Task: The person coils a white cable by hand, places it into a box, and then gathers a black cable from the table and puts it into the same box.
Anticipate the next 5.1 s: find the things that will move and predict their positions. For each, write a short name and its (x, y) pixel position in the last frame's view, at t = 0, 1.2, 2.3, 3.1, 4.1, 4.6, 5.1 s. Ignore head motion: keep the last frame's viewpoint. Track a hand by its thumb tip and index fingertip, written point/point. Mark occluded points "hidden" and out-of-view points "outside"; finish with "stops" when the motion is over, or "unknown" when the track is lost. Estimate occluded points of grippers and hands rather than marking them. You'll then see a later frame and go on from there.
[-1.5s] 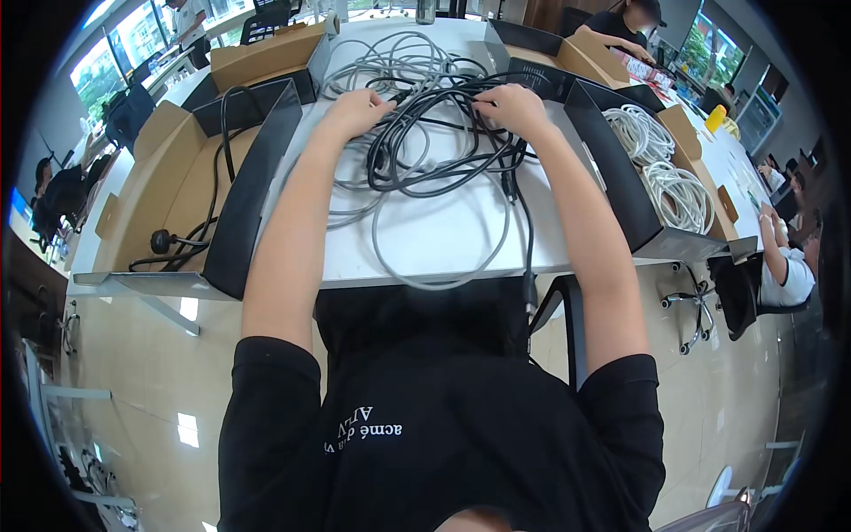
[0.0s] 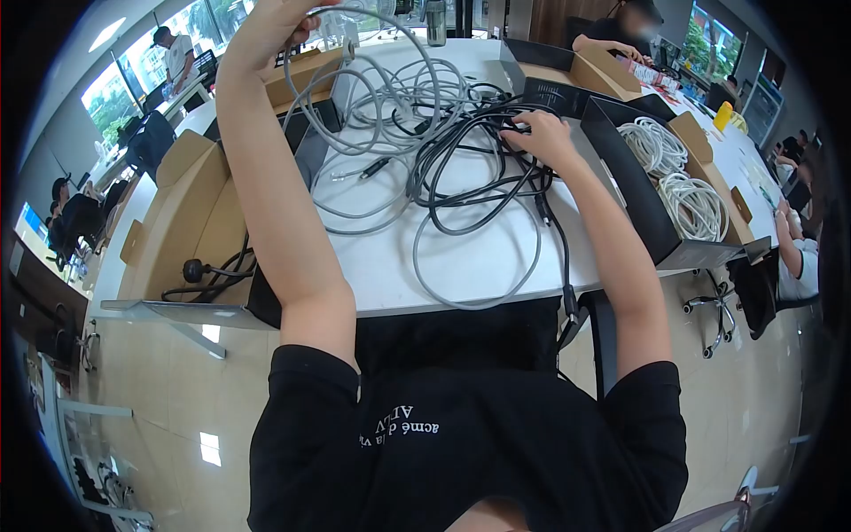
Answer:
grey cable: (356, 82) (367, 163) stops
black power cord: (219, 273) (219, 273) (219, 273) (219, 273) (252, 246) (163, 137) (284, 86)
right hand: (507, 136)/(517, 123) (545, 134)/(558, 126) (536, 134)/(553, 120) (529, 133)/(533, 121) (529, 134)/(533, 128) stops

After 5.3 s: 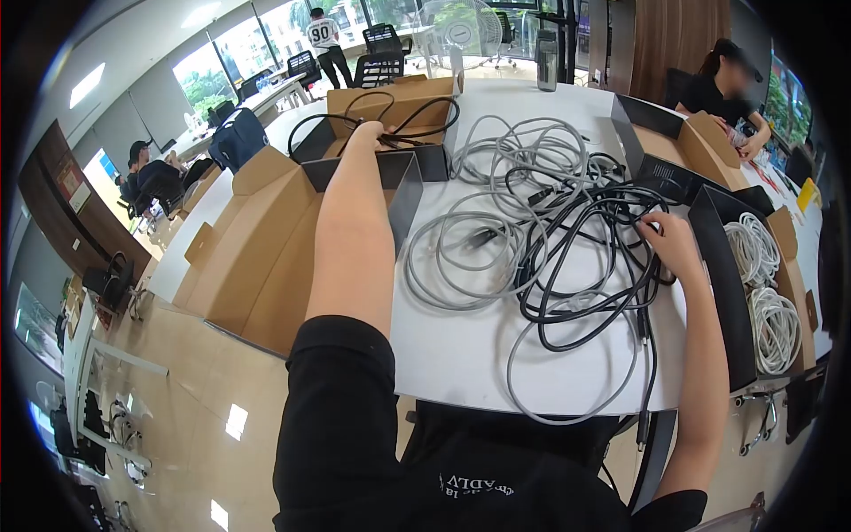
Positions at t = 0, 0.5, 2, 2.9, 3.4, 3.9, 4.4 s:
left hand: (381, 128)/(384, 129) (385, 141)/(362, 126) (361, 119)/(327, 111) (360, 161)/(349, 163) (372, 146)/(367, 145) (512, 99)/(496, 94) (609, 191)/(591, 173)

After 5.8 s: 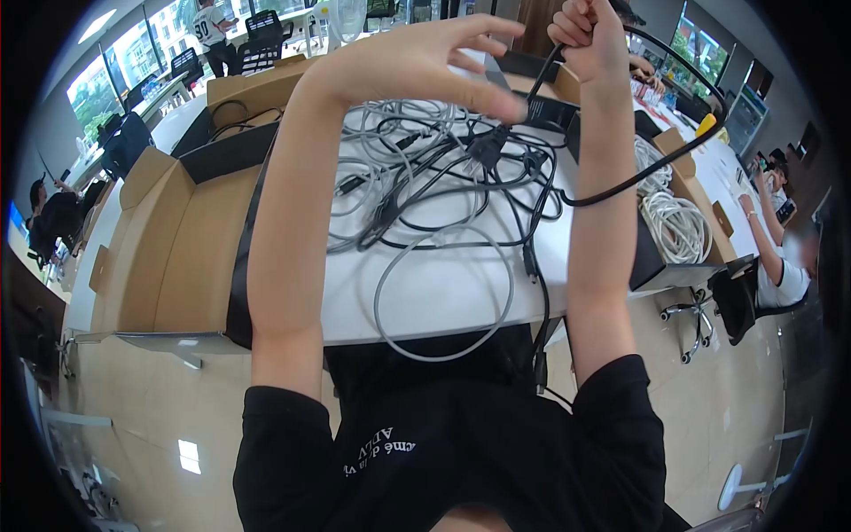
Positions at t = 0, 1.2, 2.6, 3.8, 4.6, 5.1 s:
black power cord: (585, 133) (414, 96) (317, 102) (228, 109) (222, 119) (224, 121)
left hand: (507, 110)/(509, 42) outside/(436, 4) (151, 69)/(168, 68) (236, 104)/(257, 99) (239, 98)/(256, 92) (239, 93)/(254, 90)
right hand: outside/(594, 14) (458, 44)/(473, 50) (404, 158)/(348, 153) (274, 105)/(269, 103) (286, 99)/(269, 109) (288, 104)/(264, 113)

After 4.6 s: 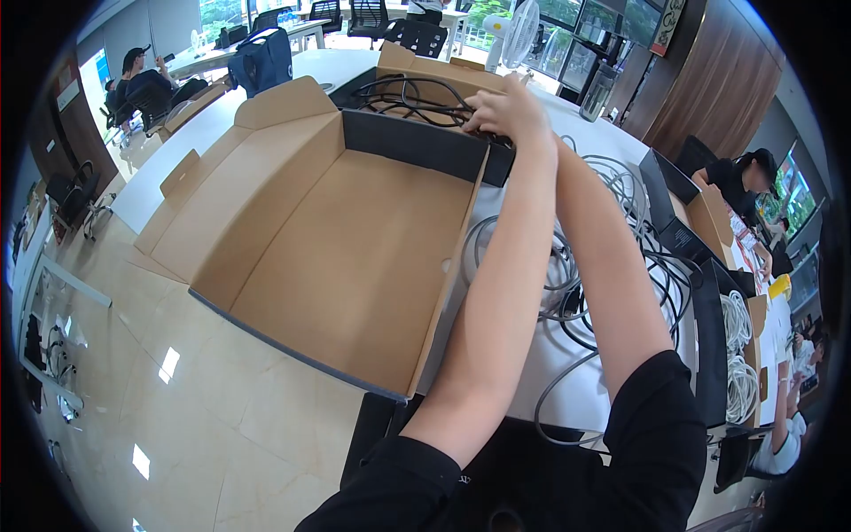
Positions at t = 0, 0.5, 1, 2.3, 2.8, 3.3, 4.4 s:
black power cord: (662, 286) (662, 286) (662, 286) (673, 269) (676, 243) (675, 234) (697, 221)
black HDMI cable: (677, 361) (677, 361) (677, 361) (677, 361) (685, 326) (672, 300) (646, 293)
left hand: (464, 92)/(472, 93) (462, 85)/(467, 88) (467, 84)/(478, 81) (712, 206)/(691, 175) (741, 151)/(728, 161) (671, 49)/(665, 56) outside
right hand: (507, 124)/(478, 120) (496, 125)/(462, 117) (492, 113)/(482, 97) (683, 224)/(679, 216) (697, 213)/(693, 207) (707, 235)/(701, 219) (674, 246)/(674, 254)

